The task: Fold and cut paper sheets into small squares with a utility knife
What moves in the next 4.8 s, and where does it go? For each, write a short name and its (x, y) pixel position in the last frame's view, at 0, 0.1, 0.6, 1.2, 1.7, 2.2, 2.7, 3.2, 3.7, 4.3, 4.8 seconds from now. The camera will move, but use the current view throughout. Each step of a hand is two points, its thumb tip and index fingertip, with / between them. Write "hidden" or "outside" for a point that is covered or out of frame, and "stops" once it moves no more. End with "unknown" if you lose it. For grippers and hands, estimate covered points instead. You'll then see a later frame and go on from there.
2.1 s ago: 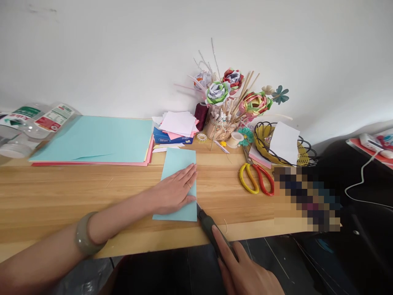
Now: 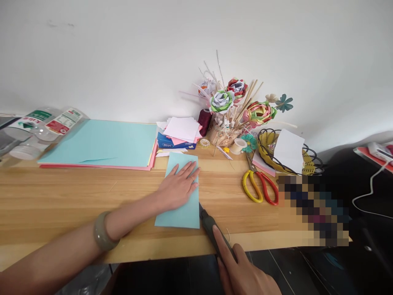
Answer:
dark green utility knife: (212, 229) (212, 228) (212, 223) (211, 213) (211, 214) (211, 215) (211, 211) (211, 203) (210, 194) (210, 184) (216, 163)
left hand: (196, 183)/(198, 169) (196, 183)/(199, 170) (196, 183)/(199, 169) (196, 182)/(198, 167) (193, 168)/(196, 160) (196, 179)/(200, 167) unknown
right hand: (230, 260)/(214, 226) (230, 259)/(216, 225) (227, 253)/(215, 220) (227, 241)/(213, 212) (227, 243)/(213, 212) (224, 241)/(212, 211) (223, 236)/(213, 207) (221, 226)/(212, 200) (218, 214)/(211, 190) (217, 199)/(211, 179) (220, 172)/(218, 157)

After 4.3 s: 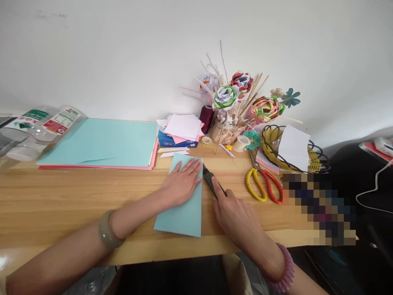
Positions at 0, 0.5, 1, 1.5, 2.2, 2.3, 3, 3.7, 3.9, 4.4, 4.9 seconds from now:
dark green utility knife: (213, 184) (218, 161) (227, 170) stops
light blue paper sheet: (182, 195) (182, 195) (186, 186) (195, 207) (194, 237) (199, 234) (201, 225) (202, 217) (203, 197) (197, 193) (196, 200)
light blue paper sheet: hidden hidden (149, 208) (162, 186) (181, 172) (179, 171) (194, 197) (131, 218) stops
left hand: (199, 178)/(202, 165) (199, 180)/(202, 166) (208, 236)/(197, 209) (173, 223)/(184, 218) (154, 199)/(172, 191) (149, 198)/(169, 193) (175, 208)/(186, 193) (176, 230)/(189, 217) (176, 225)/(183, 225) (175, 214)/(176, 223) (190, 189)/(186, 181)
right hand: (220, 199)/(214, 178) (223, 171)/(221, 156) (211, 201)/(212, 186) (214, 214)/(215, 194) (216, 257)/(201, 246) (227, 258)/(212, 243) unknown

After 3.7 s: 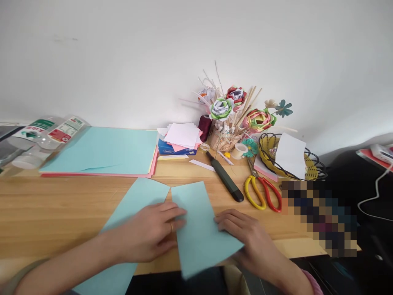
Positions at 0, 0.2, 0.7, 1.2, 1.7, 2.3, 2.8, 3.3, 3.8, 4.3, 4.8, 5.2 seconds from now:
light blue paper sheet: (200, 225) (201, 205) (195, 201) (194, 208) (197, 194) (201, 182) stops
left hand: (174, 240)/(188, 226) (174, 234)/(181, 234) (173, 223)/(174, 232) (189, 197)/(185, 188) (191, 181)/(181, 182) (188, 171)/(182, 172) (188, 171)/(180, 172) (187, 172)/(180, 170) (187, 172)/(180, 169) (188, 168)/(181, 169) stops
right hand: (227, 237)/(219, 237) (220, 214)/(222, 223) (215, 207)/(205, 201) (215, 211)/(203, 206) (201, 173)/(205, 180) (210, 164)/(211, 167) (212, 163)/(213, 163) stops

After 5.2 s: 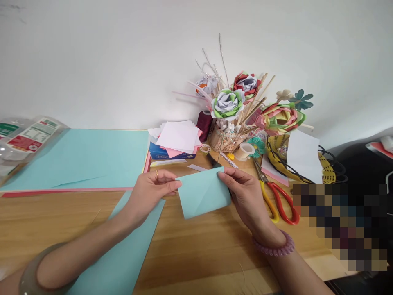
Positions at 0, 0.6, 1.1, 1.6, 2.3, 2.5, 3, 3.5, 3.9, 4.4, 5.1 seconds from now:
light blue paper sheet: (203, 193) (205, 199) (196, 221) (195, 220) (196, 223) (195, 222) (197, 227) (198, 225) (195, 223) (194, 216) (195, 215)
left hand: (185, 181)/(178, 182) (184, 186)/(177, 187) (167, 217)/(177, 215) (166, 213)/(190, 210) (172, 214)/(189, 208) (172, 218)/(189, 208) (196, 216)/(212, 211) (199, 246)/(216, 204) (198, 248)/(216, 205) (202, 235)/(211, 197) (200, 231)/(206, 221)
right hand: (218, 174)/(218, 173) (215, 174)/(215, 175) (200, 192)/(195, 194) (199, 190)/(198, 186) (191, 268)/(180, 231) outside/(182, 240) outside/(185, 261) outside/(205, 236) (223, 280)/(219, 222) outside/(196, 232) (225, 247)/(211, 222)

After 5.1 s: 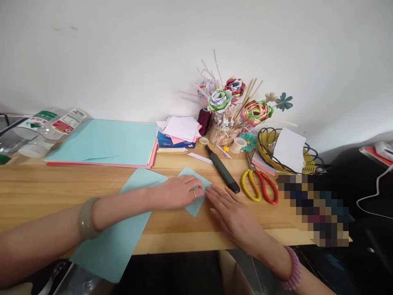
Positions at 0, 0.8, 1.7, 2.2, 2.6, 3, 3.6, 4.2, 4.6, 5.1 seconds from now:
dark green utility knife: (222, 170) (222, 170) (233, 193) (217, 234) (217, 234) (215, 233) (217, 230) (217, 224) (217, 216) (217, 202)
left hand: (196, 202)/(201, 196) (176, 234)/(195, 233) (191, 210)/(199, 190) (193, 205)/(198, 192) (198, 189)/(204, 182) (200, 196)/(209, 181) (199, 196)/(209, 182) (199, 197)/(205, 176) (198, 196)/(204, 176) (196, 196)/(202, 172)
right hand: (214, 211)/(205, 195) (218, 199)/(207, 185) (241, 206)/(237, 194) (241, 263)/(222, 233) (236, 263)/(220, 232) (236, 265)/(220, 232) (236, 261)/(222, 229) (232, 254)/(218, 223) (230, 247)/(216, 219) (228, 222)/(221, 200)

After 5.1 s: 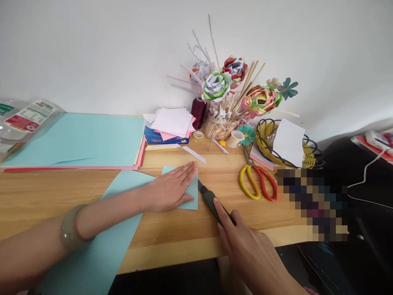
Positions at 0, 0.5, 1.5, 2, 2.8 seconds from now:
dark green utility knife: (213, 202) (214, 186) (227, 177) (235, 191) (235, 191)
light blue paper sheet: (101, 232) (101, 232) (116, 232) (158, 220) (163, 219)
left hand: (191, 196)/(196, 170) (192, 197)/(198, 171) (91, 289)/(120, 237) (162, 244)/(172, 228) (143, 228)/(145, 237)
right hand: (226, 224)/(218, 201) (224, 205)/(218, 184) (233, 189)/(234, 174) (184, 240)/(174, 246) (189, 217)/(178, 206)

